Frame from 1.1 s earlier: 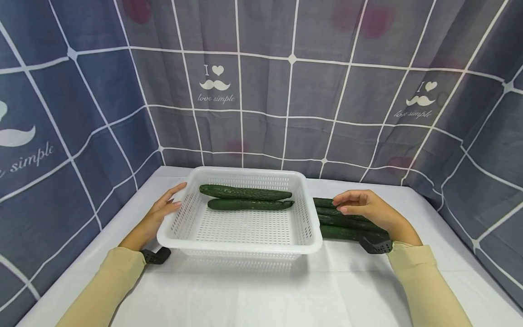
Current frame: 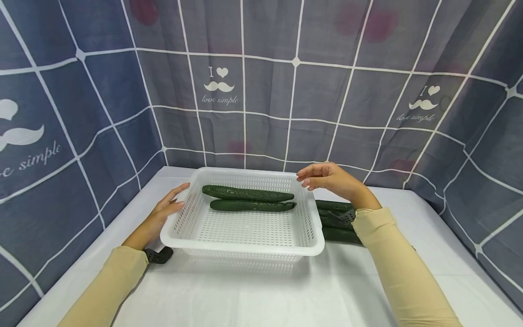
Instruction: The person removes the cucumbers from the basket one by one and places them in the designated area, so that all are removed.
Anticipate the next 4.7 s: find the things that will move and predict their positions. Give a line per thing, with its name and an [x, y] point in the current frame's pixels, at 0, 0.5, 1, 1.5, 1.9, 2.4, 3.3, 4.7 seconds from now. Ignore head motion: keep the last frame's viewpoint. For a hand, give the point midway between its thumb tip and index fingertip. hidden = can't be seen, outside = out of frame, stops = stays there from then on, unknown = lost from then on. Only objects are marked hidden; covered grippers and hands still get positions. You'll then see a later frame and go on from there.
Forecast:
right hand: [302, 181] [286, 177] [270, 179] [258, 177] [253, 178] [256, 184] [254, 197] [255, 193]

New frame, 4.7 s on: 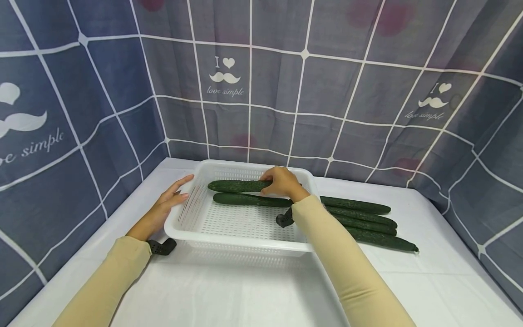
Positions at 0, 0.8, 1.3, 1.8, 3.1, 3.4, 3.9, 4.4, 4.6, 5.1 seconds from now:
thick bumpy green cucumber: [253, 186] [252, 178] [257, 177] [270, 173] [312, 191] [325, 195] [342, 204] [355, 211] [361, 214] [372, 223]
right hand: [259, 188] [261, 181] [269, 178] [286, 176] [334, 196] [347, 200] [362, 209] [375, 218] [379, 220] [394, 229]

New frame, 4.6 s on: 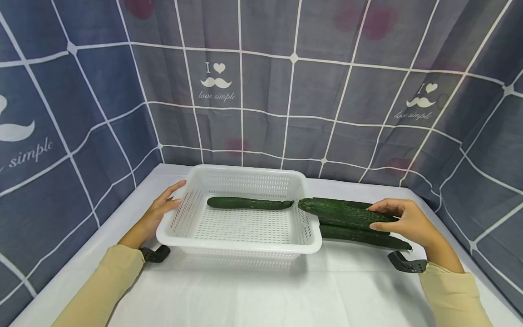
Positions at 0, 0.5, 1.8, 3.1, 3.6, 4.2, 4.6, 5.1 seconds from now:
thick bumpy green cucumber: [352, 214] [364, 222] [363, 243] [362, 245] [362, 248] [356, 251] stops
right hand: [371, 220] [386, 228] [372, 248] [365, 251] [363, 250] [358, 238] [351, 227] [336, 214]

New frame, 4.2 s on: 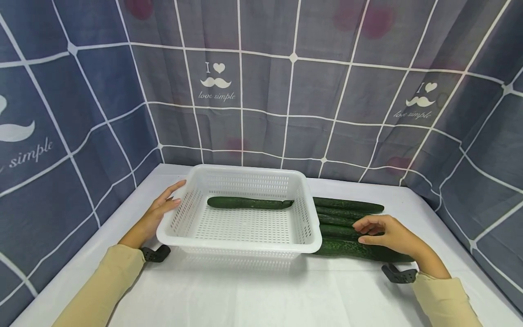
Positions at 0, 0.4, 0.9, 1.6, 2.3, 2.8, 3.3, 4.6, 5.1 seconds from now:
right hand: [358, 237] [350, 227] [336, 213] [319, 198] [300, 180] [287, 175] [272, 178] [249, 190] [253, 201]

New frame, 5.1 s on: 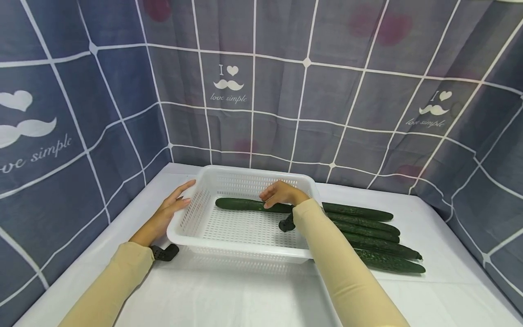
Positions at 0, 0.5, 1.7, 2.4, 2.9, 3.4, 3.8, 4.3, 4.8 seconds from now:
slim smooth curved cucumber: [257, 205] [258, 205] [257, 194] [258, 183] [268, 180] [288, 184] [304, 194] [324, 208] [342, 221]
right hand: [261, 204] [261, 208] [259, 195] [266, 183] [282, 181] [306, 186] [322, 197] [342, 212] [362, 227]

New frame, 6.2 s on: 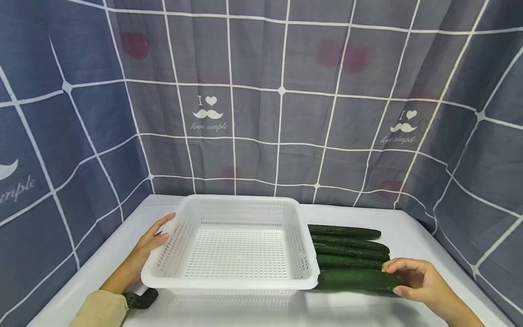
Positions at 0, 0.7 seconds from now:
slim smooth curved cucumber: [359, 280] [354, 292]
right hand: [392, 285] [379, 297]

